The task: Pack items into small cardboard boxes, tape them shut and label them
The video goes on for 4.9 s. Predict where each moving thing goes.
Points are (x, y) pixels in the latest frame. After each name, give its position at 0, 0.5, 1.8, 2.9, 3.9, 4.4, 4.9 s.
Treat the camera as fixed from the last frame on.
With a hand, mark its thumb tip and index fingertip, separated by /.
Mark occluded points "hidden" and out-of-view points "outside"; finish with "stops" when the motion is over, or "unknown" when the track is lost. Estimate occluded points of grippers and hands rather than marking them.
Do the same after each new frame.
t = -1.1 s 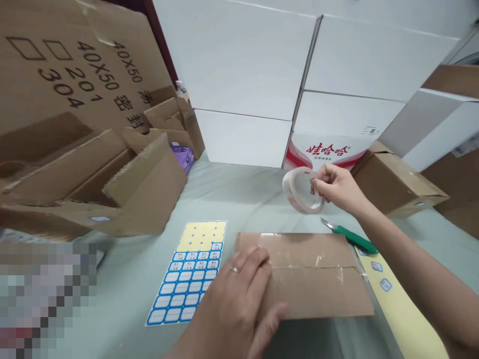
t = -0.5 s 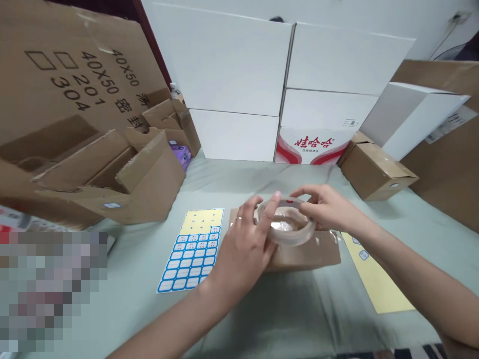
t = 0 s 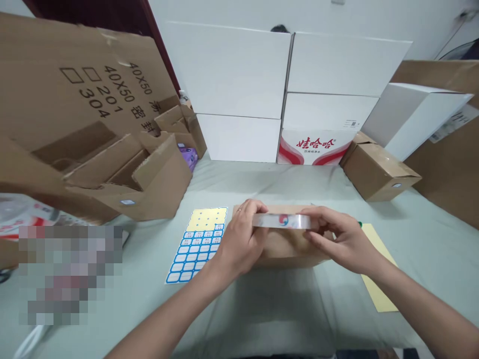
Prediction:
roll of clear tape: (281, 221) (294, 230) (293, 230) (318, 241) (317, 221) (298, 221) (298, 220)
left hand: (267, 217)/(269, 214) (275, 236)/(291, 223) (277, 235)/(274, 243) (281, 230)/(288, 227) (264, 214)/(266, 218) (257, 221)/(258, 226) (252, 217)/(254, 224)
right hand: (309, 232)/(296, 219) (307, 238)/(291, 221) (305, 231)/(300, 210) (313, 214)/(308, 218) (329, 233)/(332, 240) (308, 226)/(331, 233) (308, 221)/(335, 227)

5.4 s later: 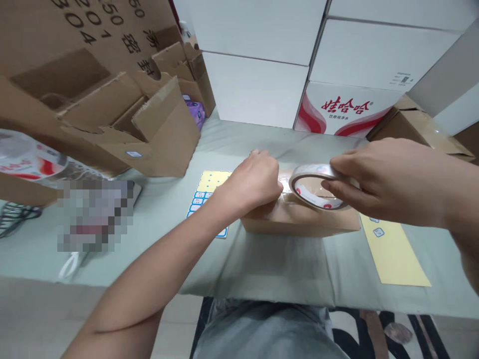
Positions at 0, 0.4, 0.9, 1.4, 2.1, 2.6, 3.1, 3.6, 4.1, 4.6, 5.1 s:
roll of clear tape: (320, 187) (314, 187) (329, 188) (343, 196) (359, 193) (360, 195) (358, 198) (355, 193) (325, 156) (306, 149) (360, 171)
green utility knife: (360, 192) (360, 192) (360, 192) (360, 192) (360, 192) (355, 188) (358, 165) (343, 161) (349, 180) (354, 195) (354, 195)
left hand: (265, 181)/(269, 189) (282, 200)/(284, 191) (291, 219)/(294, 194) (307, 229)/(310, 198) (353, 187)/(345, 172) (349, 189)/(344, 182) (345, 195)/(346, 182) (337, 185)/(342, 180) (302, 152)/(302, 162) (289, 151)/(300, 163) unknown
right hand: (323, 188)/(362, 193) (309, 183)/(352, 188) (340, 187)/(321, 172) (346, 192)/(325, 179) (380, 172)/(353, 167) (363, 191)/(360, 190) (368, 172)/(344, 175) (350, 175)/(336, 181) unknown

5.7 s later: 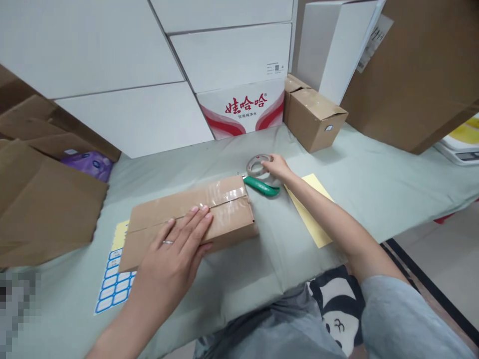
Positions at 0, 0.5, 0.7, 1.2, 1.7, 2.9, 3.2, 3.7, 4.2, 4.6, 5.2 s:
sheet of blue-bordered labels: (116, 269) (116, 269) (116, 269) (116, 269) (116, 269) (143, 258) (146, 257) (145, 258) (148, 257) (133, 261) (144, 277)
small used blue-edged sticker: hidden hidden hidden hidden (305, 203) hidden hidden hidden hidden hidden (311, 212)
left hand: (208, 240)/(215, 213) (196, 249)/(200, 217) (191, 250)/(191, 217) (190, 250)/(191, 218) (190, 249)/(190, 218) (150, 240)/(153, 232) (149, 237)/(158, 233) (150, 235)/(159, 230) (154, 236)/(162, 231) (146, 246)/(154, 240) (118, 267)/(116, 255)
right hand: (259, 159)/(262, 157) (259, 209)/(253, 200) (257, 215)/(250, 211) (257, 211)/(250, 214) (310, 199)/(309, 204) (127, 349)/outside outside (97, 356)/outside (103, 355)/outside (120, 326)/(97, 334) (138, 317)/(134, 308)

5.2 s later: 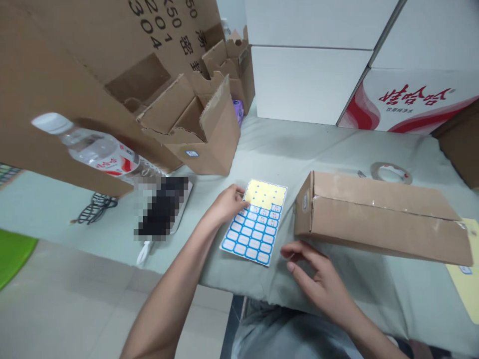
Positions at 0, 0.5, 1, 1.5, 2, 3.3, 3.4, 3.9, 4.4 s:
sheet of blue-bordered labels: (255, 221) (260, 267) (289, 268) (292, 270) (294, 273) (244, 223) stops
handwritten blue-bordered label: (276, 208) (291, 245) (301, 252) (297, 251) (293, 253) (417, 328) (439, 324) outside (439, 229)
left hand: (252, 205)/(245, 194) (247, 246)/(251, 236) (291, 255)/(294, 247) (294, 260)/(301, 254) (288, 254)/(295, 257) (401, 317)/(418, 348) (432, 328)/(442, 350) outside unknown
right hand: (288, 263)/(280, 252) (297, 259)/(293, 253) unknown

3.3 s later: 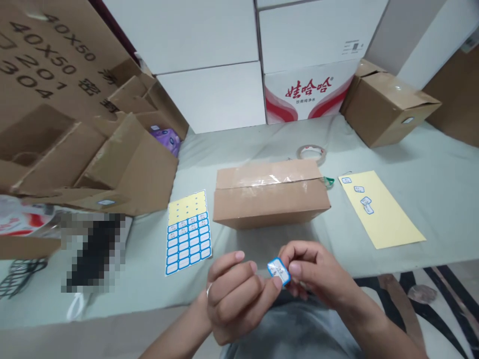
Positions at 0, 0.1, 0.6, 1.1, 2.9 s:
closed small cardboard box: (269, 194) (269, 194) (269, 194) (269, 194) (274, 204)
handwritten blue-bordered label: (278, 271) (296, 262) (349, 233) (326, 188) (303, 210)
left hand: (265, 267)/(275, 286) (287, 267)/(293, 280) (335, 235)/(344, 242) unknown
right hand: (284, 264)/(282, 272) (300, 264)/(300, 270) (356, 236)/(357, 239) (329, 186)/(332, 189) (302, 251)/(341, 189)

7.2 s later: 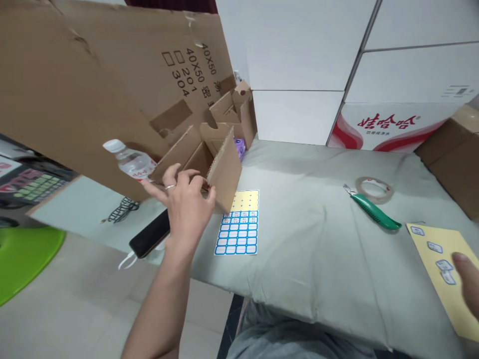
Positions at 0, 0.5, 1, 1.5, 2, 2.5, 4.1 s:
open small cardboard box with notched flaps: (201, 170) (291, 204) (353, 213) (332, 204) (323, 207) (323, 210) (364, 221)
left hand: (214, 186)/(212, 193) (340, 237)/(349, 250) (412, 308)/outside (333, 224)/(331, 205) (349, 234)/(339, 235) (360, 240)/(355, 246) (257, 248)/(248, 223)

